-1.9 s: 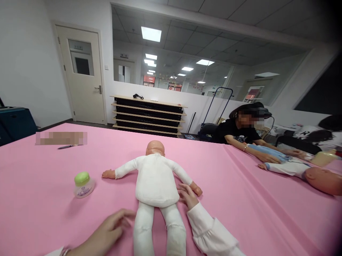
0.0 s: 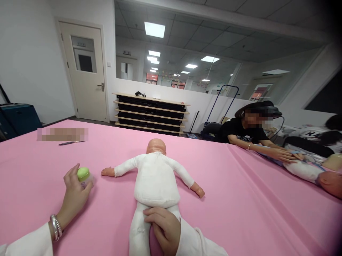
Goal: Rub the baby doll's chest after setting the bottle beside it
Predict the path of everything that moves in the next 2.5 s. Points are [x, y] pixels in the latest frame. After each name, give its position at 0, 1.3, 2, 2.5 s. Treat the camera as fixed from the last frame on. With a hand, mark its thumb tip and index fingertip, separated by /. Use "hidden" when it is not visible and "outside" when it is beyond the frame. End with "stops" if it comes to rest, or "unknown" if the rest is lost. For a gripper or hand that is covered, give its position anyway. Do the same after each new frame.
small clear bottle with green cap: [85, 178] [84, 179] [85, 179] [130, 230]
left hand: [92, 178]/[79, 164] [92, 177]/[74, 165] [93, 177]/[76, 165] [124, 227]/[135, 228]
right hand: [156, 225]/[144, 222] [170, 230]/[158, 228] [169, 232]/[158, 229] [177, 219]/[146, 222]

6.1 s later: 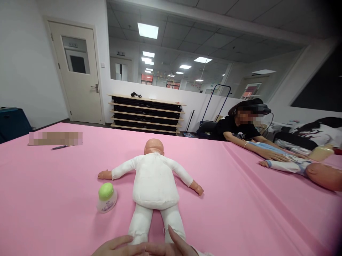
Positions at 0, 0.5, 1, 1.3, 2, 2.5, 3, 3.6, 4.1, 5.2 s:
right hand: [169, 225]/[138, 246] [163, 191]/[157, 178] [156, 178]/[152, 168] [159, 182]/[154, 173] [168, 180]/[164, 170] [164, 190]/[156, 182] [164, 188]/[157, 180] [165, 187]/[157, 180] [166, 186]/[162, 176] [162, 171]/[160, 162]

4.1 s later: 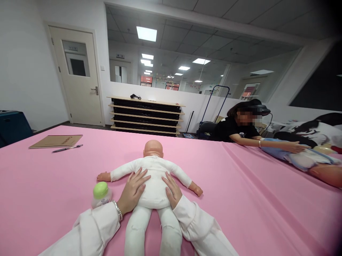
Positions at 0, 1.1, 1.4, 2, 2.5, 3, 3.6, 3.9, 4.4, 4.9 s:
left hand: [145, 184]/[151, 176] [153, 174]/[156, 166] [140, 166]/[142, 160] [150, 179]/[156, 171] [140, 167]/[143, 161] [139, 166]/[143, 161] [144, 174]/[150, 165] [149, 176]/[154, 169] [137, 165]/[138, 159] [149, 179]/[156, 170]
right hand: [165, 188]/[161, 177] [162, 173]/[160, 164] [169, 172]/[168, 164] [160, 180]/[155, 170] [171, 172]/[169, 164] [167, 171]/[168, 164] [163, 175]/[159, 166] [161, 177]/[156, 168] [173, 172]/[175, 164] [160, 179]/[155, 170]

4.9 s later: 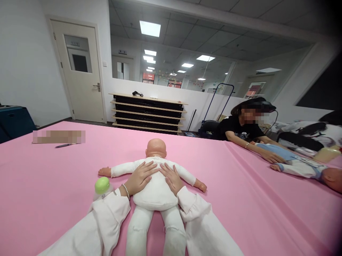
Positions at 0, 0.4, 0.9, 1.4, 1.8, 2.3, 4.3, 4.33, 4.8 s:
left hand: [152, 176]/[159, 168] [147, 168]/[151, 161] [133, 164]/[133, 160] [133, 164]/[134, 161] [134, 165]/[134, 165] stops
right hand: [163, 177]/[158, 168] [169, 171]/[167, 163] [182, 169]/[185, 166] [166, 164]/[165, 154] [145, 187]/[140, 175] [148, 179]/[142, 179] [173, 234]/[162, 232] [171, 228]/[161, 228] [163, 253]/[155, 242]

